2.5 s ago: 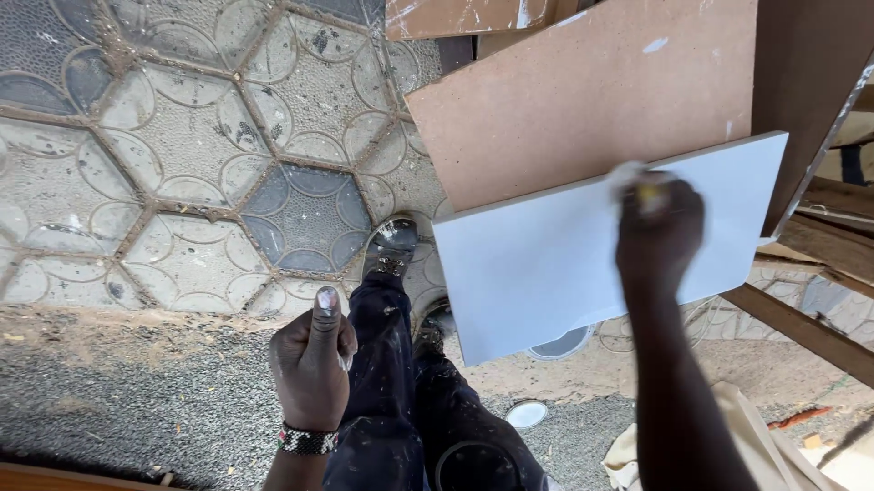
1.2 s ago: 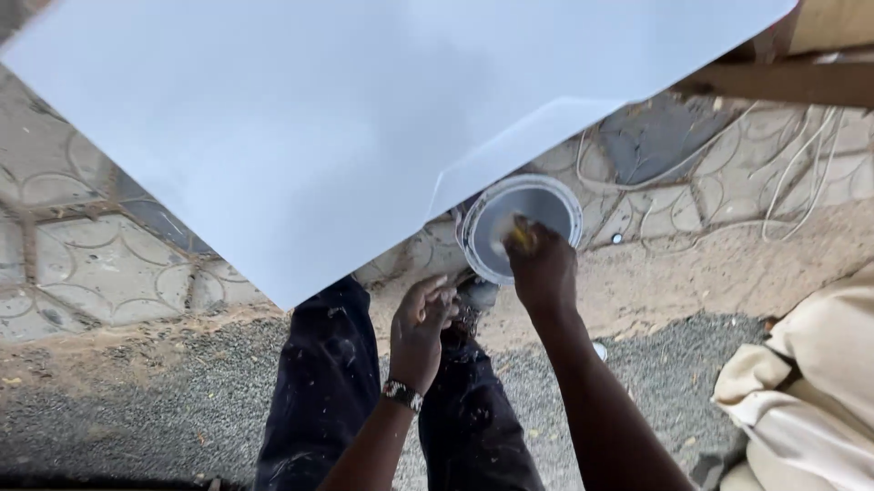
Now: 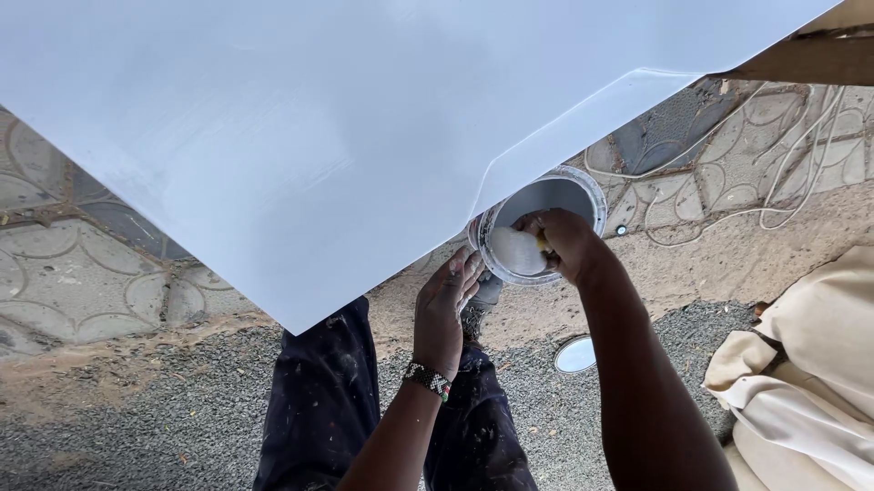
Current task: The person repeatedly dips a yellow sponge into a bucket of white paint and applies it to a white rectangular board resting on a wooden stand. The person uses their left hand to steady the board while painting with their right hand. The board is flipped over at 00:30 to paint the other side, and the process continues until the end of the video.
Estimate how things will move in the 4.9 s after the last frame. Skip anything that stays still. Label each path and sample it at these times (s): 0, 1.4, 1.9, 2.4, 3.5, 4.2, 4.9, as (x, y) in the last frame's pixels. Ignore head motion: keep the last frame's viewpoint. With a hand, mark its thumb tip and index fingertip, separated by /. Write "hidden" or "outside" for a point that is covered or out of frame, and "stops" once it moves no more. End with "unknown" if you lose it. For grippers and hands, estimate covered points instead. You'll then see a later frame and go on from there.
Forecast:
yellow paint-soaked sponge: (523, 248) (443, 262) (254, 368) (277, 340) outside (45, 139) (342, 138)
left hand: (457, 263)/(470, 247) (234, 248)/(272, 232) (208, 267)/(287, 243) (218, 264)/(295, 248) (187, 250)/(247, 220) (195, 223)/(241, 188) (158, 212)/(229, 164)
right hand: (531, 232)/(519, 230) (467, 262)/(478, 238) (258, 370)/(266, 339) (282, 334)/(284, 311) outside (52, 111)/(32, 79) (345, 117)/(358, 102)

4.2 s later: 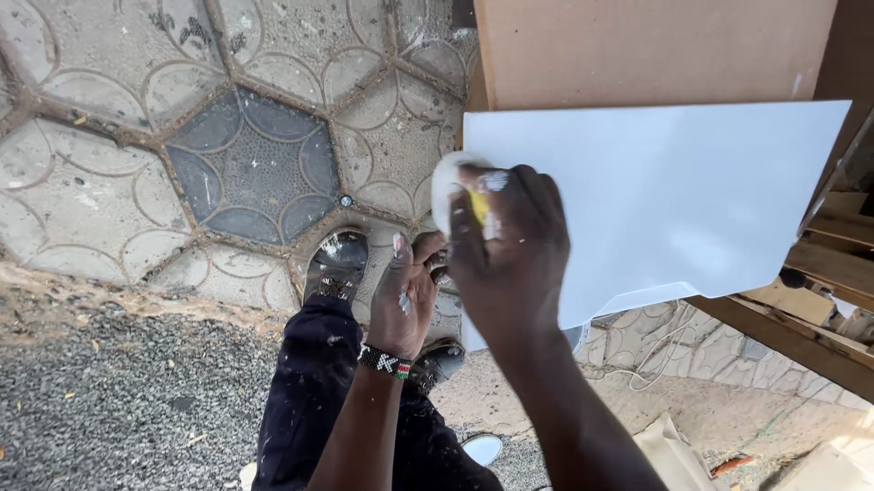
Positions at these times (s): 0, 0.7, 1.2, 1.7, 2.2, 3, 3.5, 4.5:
yellow paint-soaked sponge: (462, 195) (568, 257) (466, 196) (517, 95) (534, 102) (486, 182) (544, 371) (508, 323)
left hand: (401, 245)/(448, 239) (409, 233)/(467, 228) (408, 228)/(461, 227) (376, 241)/(435, 230) (370, 263)/(433, 247) (341, 269)/(398, 257) (446, 294)/(457, 294) (509, 330)/(503, 318)
right hand: (483, 189)/(491, 175) (575, 248)/(590, 247) (480, 190)/(477, 176) (518, 92)/(533, 78) (527, 79)/(526, 76) (479, 206)/(492, 192) (547, 365)/(544, 364) (528, 320)/(518, 323)

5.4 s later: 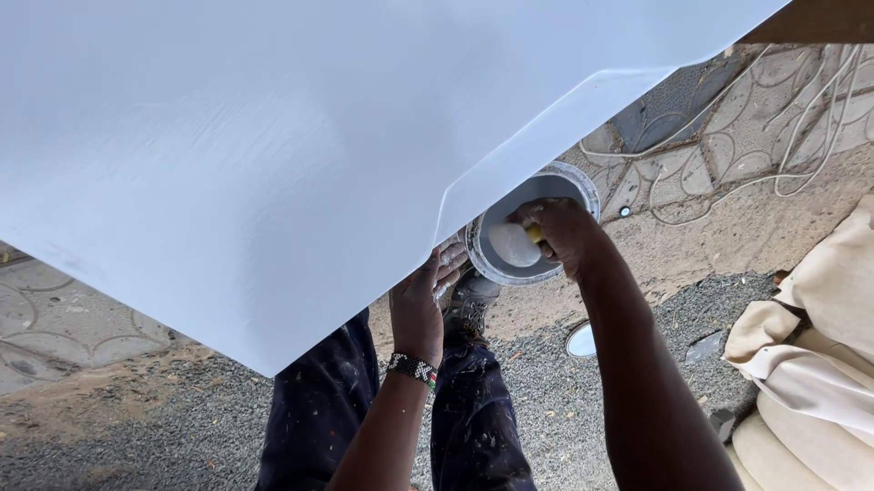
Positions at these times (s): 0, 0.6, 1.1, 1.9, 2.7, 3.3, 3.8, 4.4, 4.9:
yellow paint-soaked sponge: (519, 241) (497, 261) (514, 201) (505, 245) (495, 254) (517, 206) (517, 233) (523, 257) (508, 278)
right hand: (521, 227)/(517, 227) (503, 248)/(493, 249) (511, 212)/(514, 209) (521, 233)/(510, 223) (506, 248)/(500, 242) (514, 214)/(520, 209) (528, 216)/(518, 216) (520, 240)/(510, 247) (504, 254)/(497, 255)

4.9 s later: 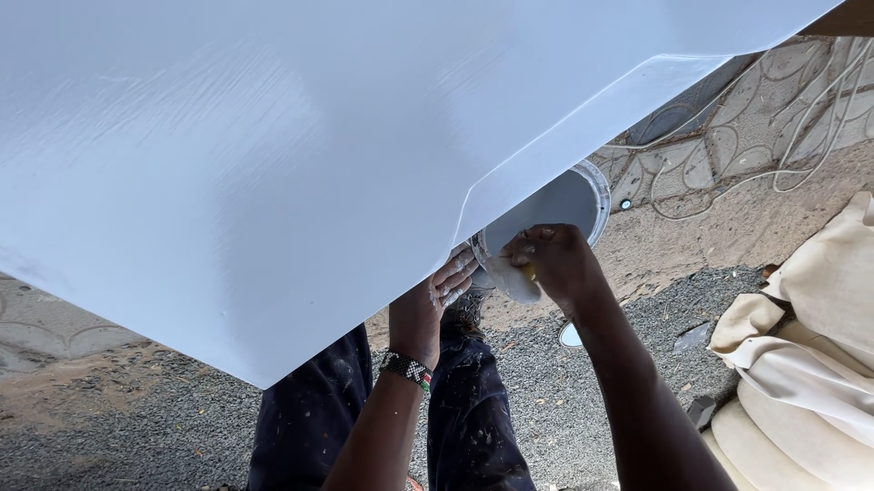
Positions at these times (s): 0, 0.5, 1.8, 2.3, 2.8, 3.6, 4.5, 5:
yellow paint-soaked sponge: (515, 274) hidden (509, 244) (679, 297) outside outside outside outside
left hand: (437, 252)/(463, 242) (432, 245)/(459, 238) (432, 247)/(456, 234) (492, 292)/(509, 285) unknown
right hand: (512, 249)/(504, 249) (515, 201)/(515, 200) (516, 226)/(516, 226) (655, 289)/(636, 261) outside outside outside outside

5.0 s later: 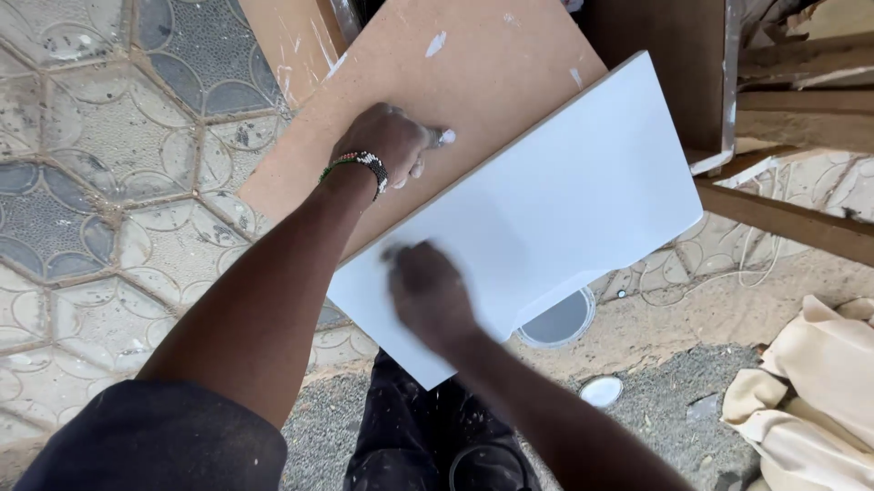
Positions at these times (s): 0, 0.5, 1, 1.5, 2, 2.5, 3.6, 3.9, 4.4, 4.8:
yellow paint-soaked sponge: (395, 256) (697, 58) (285, 326) (719, 38) (370, 297) (563, 181) (378, 373) (493, 365) (552, 337) (539, 294)
left hand: (455, 143)/(414, 177) (448, 143)/(406, 174) (389, 111)/(369, 161) (428, 154)/(384, 180) (416, 157)/(400, 157) (435, 124)/(419, 122) (200, 336)/(233, 362) (398, 445)/(408, 461) (509, 394)/(512, 389) (514, 357)/(503, 337)
right hand: (407, 253)/(416, 252) (688, 50)/(706, 39) (291, 332)/(292, 325) (708, 34)/(729, 22) (377, 303)/(380, 302) (565, 173)/(568, 178) (371, 380)/(384, 354) (511, 372)/(509, 350) (548, 334)/(558, 324) (530, 303)/(539, 305)

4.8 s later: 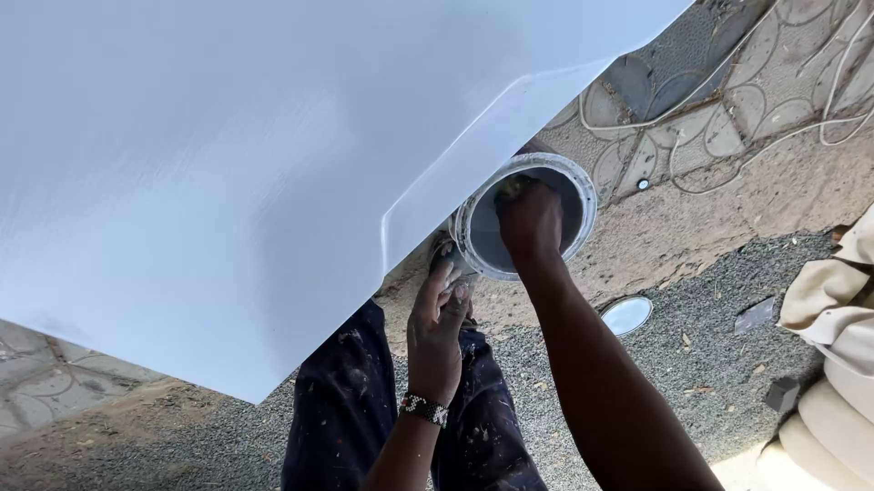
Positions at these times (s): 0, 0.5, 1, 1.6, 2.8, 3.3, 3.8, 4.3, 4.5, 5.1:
yellow paint-soaked sponge: (512, 191) (512, 224) (510, 238) (511, 191) (574, 257) outside (238, 176) (173, 226) (206, 188) (296, 70)
left hand: (461, 293)/(450, 264) (450, 278)/(449, 256) (444, 275)/(453, 255) (441, 277)/(452, 256) (464, 285)/(474, 259) (111, 371)/(209, 406) unknown
right hand: (499, 207)/(515, 208) (524, 208)/(522, 219) (521, 230)/(520, 225) (505, 200)/(513, 202) (576, 239)/(557, 221) outside (265, 197)/(286, 203) (217, 247)/(203, 226) (235, 205)/(231, 198) (112, 350)/(103, 347)

